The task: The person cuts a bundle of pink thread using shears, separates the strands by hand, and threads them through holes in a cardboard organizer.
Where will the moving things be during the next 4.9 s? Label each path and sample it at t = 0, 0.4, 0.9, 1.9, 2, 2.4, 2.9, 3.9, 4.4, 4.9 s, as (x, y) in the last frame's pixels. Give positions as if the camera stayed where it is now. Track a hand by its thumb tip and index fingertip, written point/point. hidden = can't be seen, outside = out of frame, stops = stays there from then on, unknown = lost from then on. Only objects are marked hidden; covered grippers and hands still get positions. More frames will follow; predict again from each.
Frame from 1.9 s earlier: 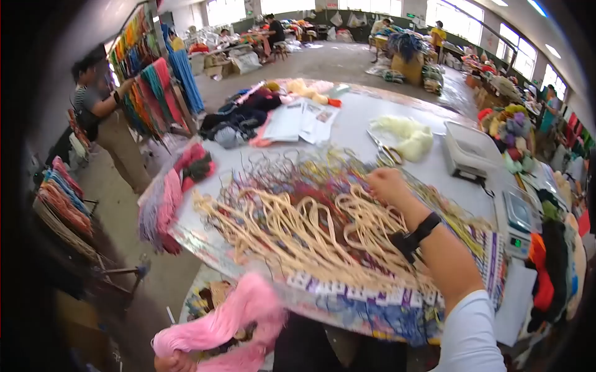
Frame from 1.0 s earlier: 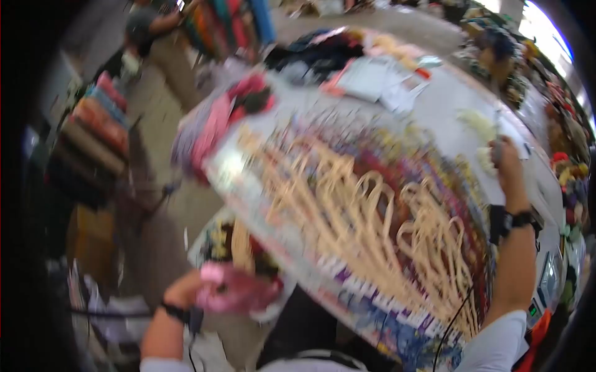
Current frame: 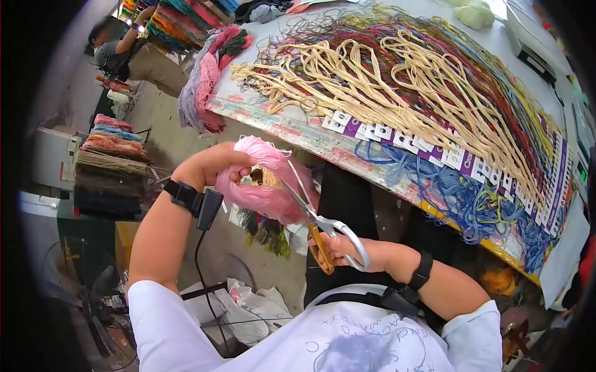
pink thread skein: (264, 177) (257, 185) (239, 201) (263, 209) (268, 210) (210, 204) (203, 211) (232, 221) (175, 222) (209, 178)
large metal shears: (321, 223) (287, 212) (243, 238) (256, 240) (257, 240) (270, 234) (238, 241) (231, 240) (203, 226) (119, 145)
left hand: (253, 161)/(255, 161) (252, 195)/(251, 197) (254, 221)/(258, 200) (265, 224)/(263, 196) (263, 226)/(264, 199) (191, 196)/(197, 189) (204, 212)/(204, 204) (241, 228)/(244, 219) (158, 213)/(163, 197) (248, 229)/(304, 215)
right hand: (328, 238)/(310, 247) (306, 228)/(282, 228) (283, 269)/(264, 242) (279, 243)/(293, 271) (281, 245)/(298, 272) (295, 248)/(298, 252) (251, 251)/(272, 274) (252, 251)/(266, 268) (226, 260)/(239, 217) (121, 117)/(127, 130)

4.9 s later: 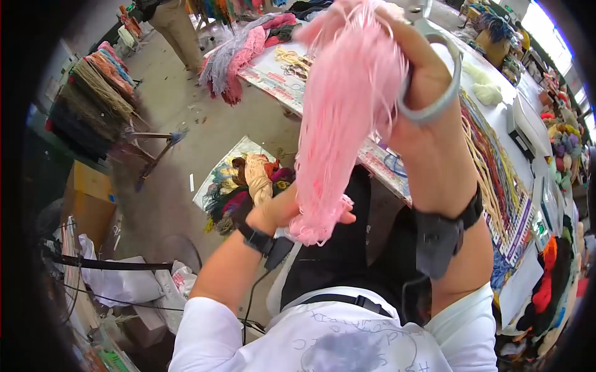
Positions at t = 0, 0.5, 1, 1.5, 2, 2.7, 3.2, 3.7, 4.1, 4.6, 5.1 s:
pink thread skein: (340, 116) (270, 87) (192, 76) (301, 182) (239, 223) (274, 214) (256, 203) (255, 157) (301, 187) (316, 182) (292, 180)
large metal shears: (428, 46) (395, 31) hidden (380, 22) (325, 245) (327, 230) (393, 127) (301, 149) (333, 129) (360, 113) (311, 116)
left hand: (311, 188)/(350, 194) (289, 178)/(285, 158) (207, 131)/(264, 114) (214, 257)/(304, 277) (251, 223)/(269, 198) (292, 221)/(302, 208) (238, 191)/(265, 165) (256, 162)/(287, 178) (253, 188)/(282, 198) (181, 200)/(186, 201) (258, 163)/(304, 140)
right hand: (389, 20)/(350, 24) outside unknown

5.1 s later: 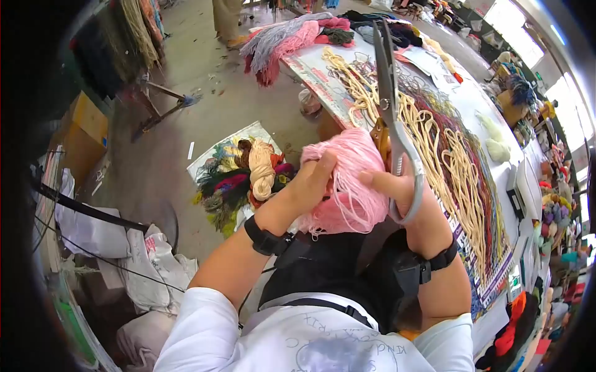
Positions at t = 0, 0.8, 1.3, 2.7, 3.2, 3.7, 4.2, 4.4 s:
pink thread skein: (346, 177) (281, 102) (314, 199) (288, 173) (317, 192) (321, 175) (313, 184) (315, 190)
large metal shears: (391, 126) (338, 174) (387, 181) (353, 241) (387, 199) (368, 181) (355, 170) (377, 174)
left hand: (324, 150)/(356, 143) outside (333, 203)/(326, 197) (307, 176)/(305, 169) (311, 191)/(296, 176) (249, 181)/(268, 155) (266, 130)/(268, 136) (322, 188)/(313, 178)
right hand: (363, 173)/(360, 133) (323, 200)/(323, 173) (367, 185)/(358, 191) (363, 241)/(345, 271) (401, 197)/(364, 221) (344, 208)/(352, 199) (326, 199)/(324, 182) (342, 205)/(341, 189)

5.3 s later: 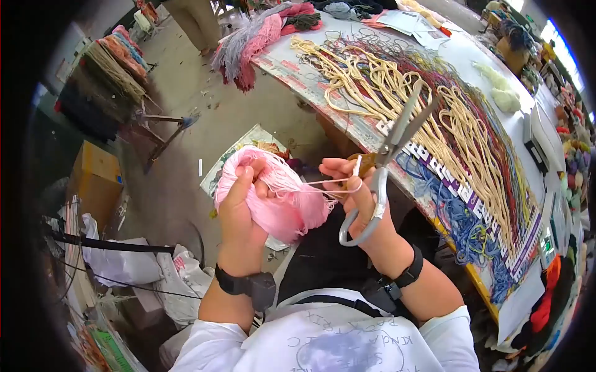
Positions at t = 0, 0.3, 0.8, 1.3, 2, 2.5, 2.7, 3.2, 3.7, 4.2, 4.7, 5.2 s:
pink thread skein: (277, 195) (279, 186) (271, 185) (273, 182) (282, 178) (278, 161) (274, 140) (306, 134) (353, 126) (431, 177) (433, 180) (454, 178)
large metal shears: (382, 160) (378, 152) (361, 205) (336, 220) (441, 138) (483, 82) (476, 75) stops
left hand: (253, 169)/(262, 157) (316, 194)/(316, 175) (263, 180)/(250, 171) (265, 183)/(248, 171) (281, 185)/(276, 153) (256, 146)/(253, 141) (266, 130)/(274, 138) (303, 83)/(296, 86) (336, 90)/(320, 67) (442, 141)/(442, 135) (439, 173)/(433, 143) (454, 182)/(456, 144)
right hand: (350, 176)/(340, 164) (332, 159)/(336, 163) (358, 236)/(350, 230) (344, 239)/(329, 256) (449, 141)/(421, 164) (484, 87)/(491, 90) (476, 80)/(484, 85) (487, 97)/(488, 90) (457, 166)/(448, 158) (439, 173)/(436, 175) (450, 189)/(441, 190) (468, 198)/(466, 196)

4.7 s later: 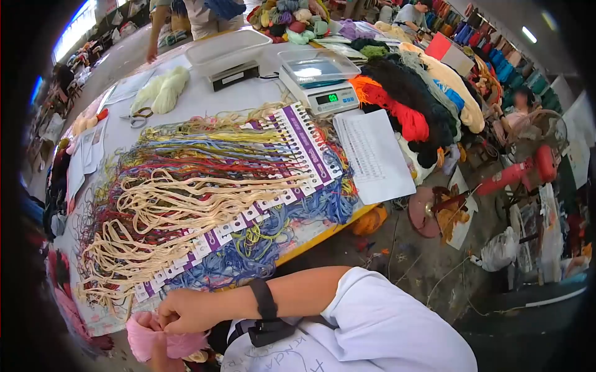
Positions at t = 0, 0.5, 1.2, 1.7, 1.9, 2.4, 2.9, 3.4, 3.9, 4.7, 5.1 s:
pink thread skein: (163, 341) (157, 340) (167, 332) (155, 330) (151, 332) (153, 320) (151, 320) (152, 322) stops
left hand: (157, 338)/(140, 311) (161, 336)/(137, 302) (170, 328)/(151, 299) (175, 327)/(144, 299) (172, 327)/(142, 299) (162, 316)/(151, 289) (163, 317)/(153, 289) (160, 317)/(153, 294) (157, 319)/(156, 296) (160, 322)/(160, 297) (163, 325)/(156, 297)
right hand: (169, 334)/(173, 329) (173, 331)/(174, 323) (183, 324)/(188, 319) (183, 325)/(183, 322) (179, 323)/(182, 322) (176, 310)/(178, 312) (183, 316)/(182, 313) (182, 314)/(179, 312) (181, 324)/(177, 316) (177, 318)/(174, 311) (178, 321)/(181, 319)

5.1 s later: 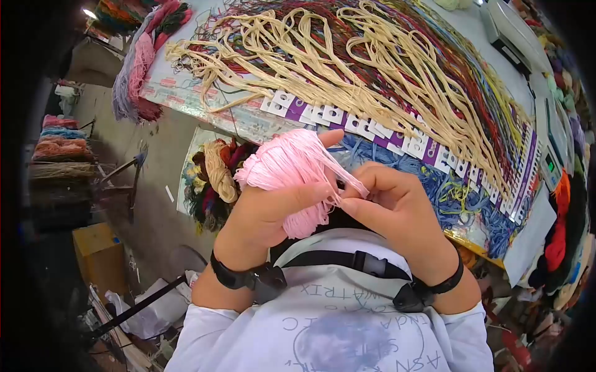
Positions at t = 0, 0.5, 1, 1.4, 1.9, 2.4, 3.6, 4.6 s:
pink thread skein: (289, 167) (282, 165) (179, 176) (150, 170) (143, 185) (219, 112) (187, 113) (215, 110)
thin bunch of pink strands: (349, 179) (348, 174) (444, 164) (453, 185) (570, 204) (439, 98) (404, 104) (404, 102)
left hand: (322, 188)/(330, 137) (327, 195)/(329, 134) (96, 175)/(95, 177) (106, 145)/(105, 141) (80, 180)/(76, 172) (256, 101)/(260, 102) (195, 98)/(194, 101) (252, 96)/(254, 104)
right hand: (344, 201)/(346, 199) (351, 196)/(347, 195) (580, 174)/(577, 167) unknown

